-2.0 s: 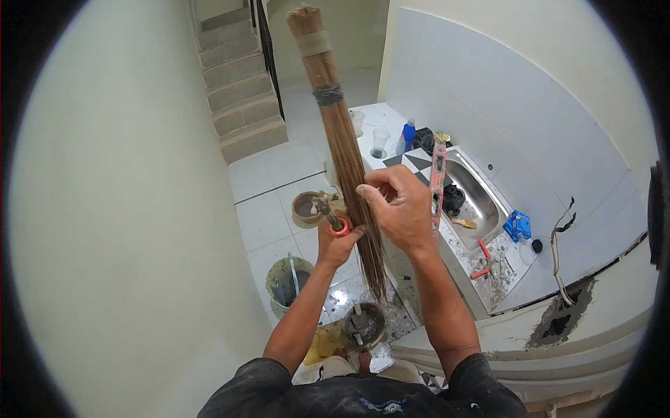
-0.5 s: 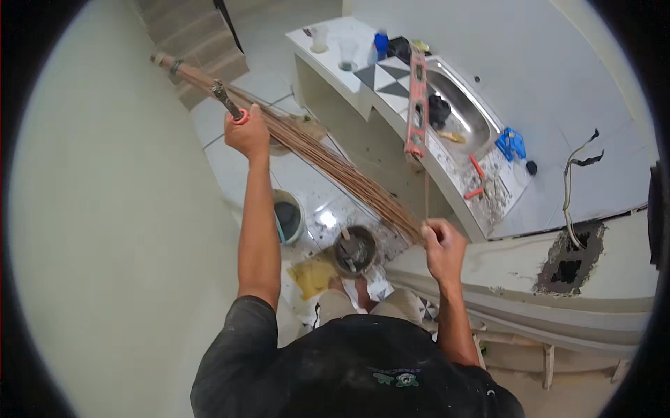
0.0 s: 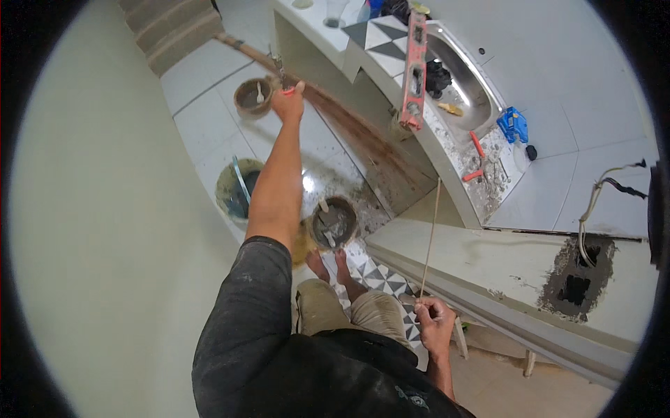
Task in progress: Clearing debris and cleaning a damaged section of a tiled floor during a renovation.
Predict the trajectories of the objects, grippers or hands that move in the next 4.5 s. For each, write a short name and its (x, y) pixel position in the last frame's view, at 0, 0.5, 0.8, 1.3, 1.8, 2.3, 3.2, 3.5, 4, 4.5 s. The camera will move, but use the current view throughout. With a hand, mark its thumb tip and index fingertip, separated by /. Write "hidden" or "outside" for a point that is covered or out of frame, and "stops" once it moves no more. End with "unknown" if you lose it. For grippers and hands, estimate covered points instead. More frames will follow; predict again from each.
brown stick broom: (330, 110) (348, 114) stops
thin wooden stick: (430, 242) (394, 251) (405, 283) hidden hidden hidden (328, 316) stops
chisel with orange handle: (285, 84) (327, 265) (332, 325) (389, 362) (406, 384) (368, 352) (366, 349) stops
left hand: (299, 83)/(287, 90) (337, 269)/(330, 272) (338, 328)/(331, 329) (395, 367)/(389, 366) (413, 385)/(410, 389) (375, 356)/(373, 357) (373, 355)/(369, 351) stops
right hand: (419, 304)/(418, 304) (408, 303)/(405, 297) (408, 295)/(407, 299) (411, 313)/(409, 313) (371, 322)/(372, 319) (330, 317)/(330, 315) stops

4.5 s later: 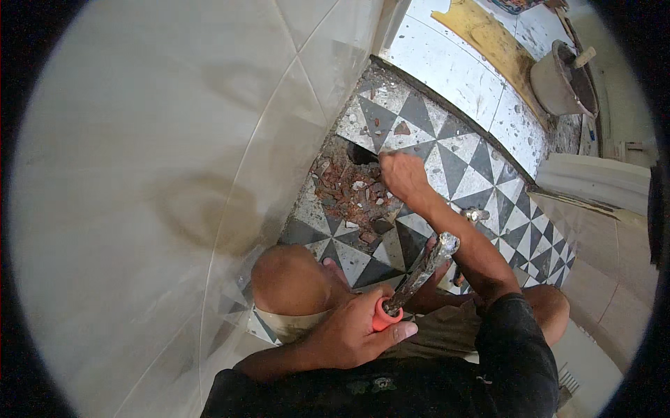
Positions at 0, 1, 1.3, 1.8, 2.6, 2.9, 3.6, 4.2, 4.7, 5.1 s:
thin wooden stick: (372, 157) (370, 156) (370, 154) (373, 155) (451, 154) (407, 90) (342, 174) (303, 228) (313, 233) (321, 239)
chisel with orange handle: (404, 294) (413, 291) (411, 294) (422, 289) (403, 229) (451, 122) hidden hidden (360, 268) (365, 278)
blue paint bucket: (518, 5) (518, 5) (518, 5) (518, 5) (518, 5) (518, 5) outside outside outside outside
left hand: (415, 328)/(402, 302) (421, 328)/(403, 298) (417, 331)/(402, 302) (427, 324)/(411, 295) (431, 281)/(430, 241) (480, 170)/(478, 131) (388, 244)/(383, 238) (388, 272)/(383, 269) (378, 271)/(369, 285) (390, 280)/(391, 267)
right hand: (384, 164)/(387, 164) (382, 158)/(380, 155) (385, 161)/(387, 160) (387, 154)/(388, 155) (476, 135)/(460, 136) (491, 175)/(473, 177) unknown

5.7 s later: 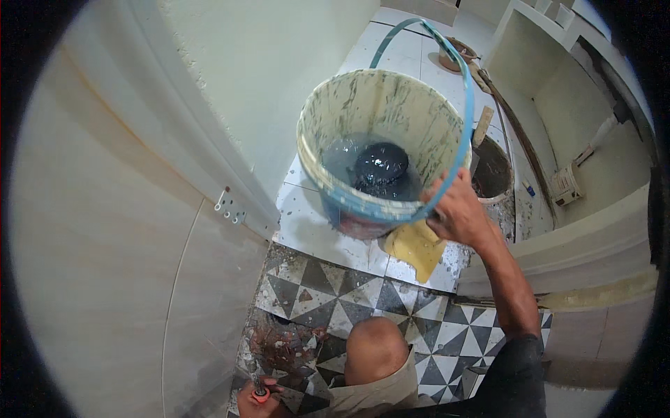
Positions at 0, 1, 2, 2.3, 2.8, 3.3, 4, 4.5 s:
thin wooden stick: (239, 366) (291, 362) hidden hidden hidden (207, 319) (212, 397) (203, 404)
chisel with orange handle: (259, 388) (268, 396) (467, 137) (508, 155) (407, 104) (254, 348) outside outside
blue paint bucket: (382, 157) (361, 185) (361, 185) (361, 185) (377, 201) (366, 182) stops
black water dipper: (381, 167) (383, 158) (378, 119) (398, 89) (427, 112) (429, 78) (315, 306) (302, 332)
left hand: (272, 393)/(268, 394) (282, 406)/(278, 391) (471, 198)/(452, 153) (489, 231)/(509, 143) (379, 145)/(375, 105) (276, 394)/(284, 347) outside outside
right hand: (432, 217)/(426, 201) (387, 213)/(396, 210) (435, 148)/(436, 140) (464, 137)/(459, 126) (471, 143)/(481, 148) (507, 110)/(511, 115) (385, 363)/(385, 337) (355, 355)/(348, 338)

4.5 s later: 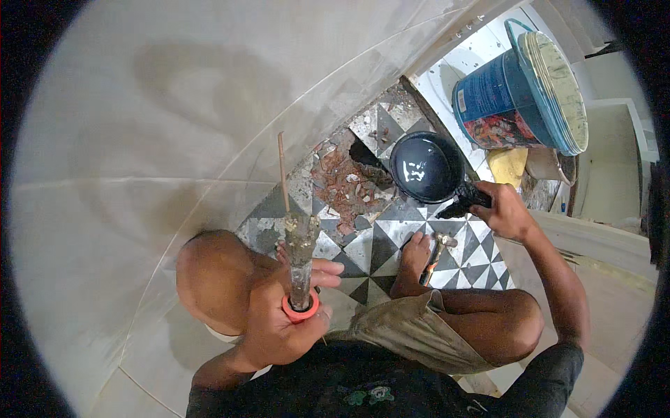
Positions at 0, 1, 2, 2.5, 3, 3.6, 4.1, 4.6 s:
thin wooden stick: (286, 199) (290, 199) (281, 195) (286, 195) (294, 196) (285, 195) (306, 169) (348, 189)
chisel with orange handle: (300, 280) (302, 288) (290, 278) (297, 279) (304, 290) (290, 285) (309, 260) (368, 215)
black water dipper: (427, 167) (424, 170) (443, 173) (438, 171) (422, 182) (448, 169) hidden hidden
left hand: (326, 309)/(333, 285) (326, 316)/(332, 291) (317, 310)/(325, 281) (326, 309)/(330, 281) (327, 317)/(336, 291) (323, 314)/(328, 286) (337, 293)/(344, 263) (386, 221)/(385, 210)
right hand: (478, 210)/(477, 192) (475, 193)/(475, 182) (494, 216)/(494, 201) (495, 199)/(495, 188) (434, 163)/(438, 159) (455, 141)/(451, 133) unknown

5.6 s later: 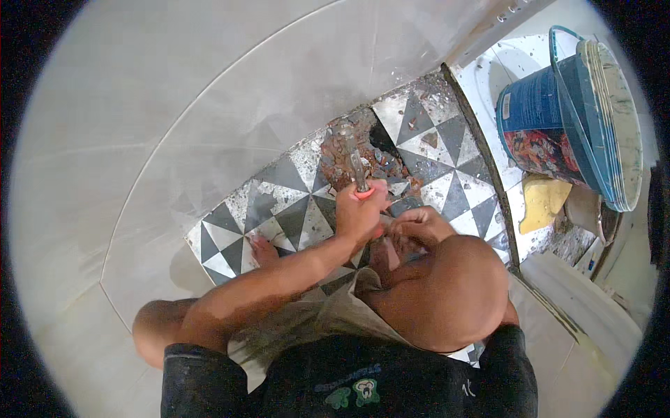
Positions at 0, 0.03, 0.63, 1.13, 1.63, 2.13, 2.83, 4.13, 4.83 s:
thin wooden stick: (392, 207) (397, 205) (392, 171) (389, 148) (387, 149) (386, 149) hidden hidden hidden
chisel with orange handle: (359, 178) (364, 178) (263, 280) (250, 295) (260, 289) (253, 293) (262, 287) (254, 276) (258, 280)
left hand: (383, 195)/(385, 191) (382, 194)/(384, 191) (225, 303)/(221, 281) (222, 315)/(219, 294) (230, 305)/(228, 284) (222, 314)/(224, 292) (226, 310)/(232, 285) (225, 298)/(229, 275) (230, 301)/(233, 277)
right hand: (405, 230)/(400, 234) (409, 227)/(403, 231) (403, 160)/(410, 163) (401, 158)/(405, 162) (390, 152)/(396, 158) (397, 156)/(402, 160) (390, 152)/(394, 155) (393, 154)/(393, 157) (391, 149)/(393, 152)

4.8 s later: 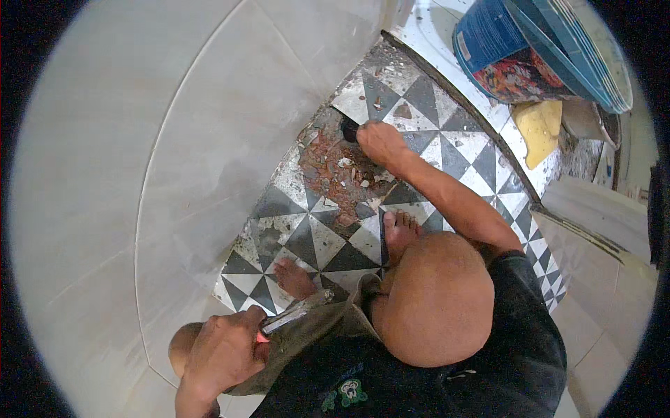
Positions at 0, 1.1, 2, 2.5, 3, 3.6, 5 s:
chisel with orange handle: (280, 321) (285, 326) (287, 327) (284, 327) (286, 321) (290, 319) (312, 108)
left hand: (261, 349)/(255, 327) (265, 349)/(258, 330) (266, 353)/(260, 332) (262, 351)/(256, 335) (265, 345)/(259, 329) (266, 347)/(265, 324) (380, 157)/(344, 158)
right hand: (365, 137)/(369, 139) (348, 127)/(343, 119) (380, 136)/(385, 137) (376, 142)/(378, 140) (366, 138)/(370, 136) (356, 135)/(359, 136) (571, 95)/(570, 56)

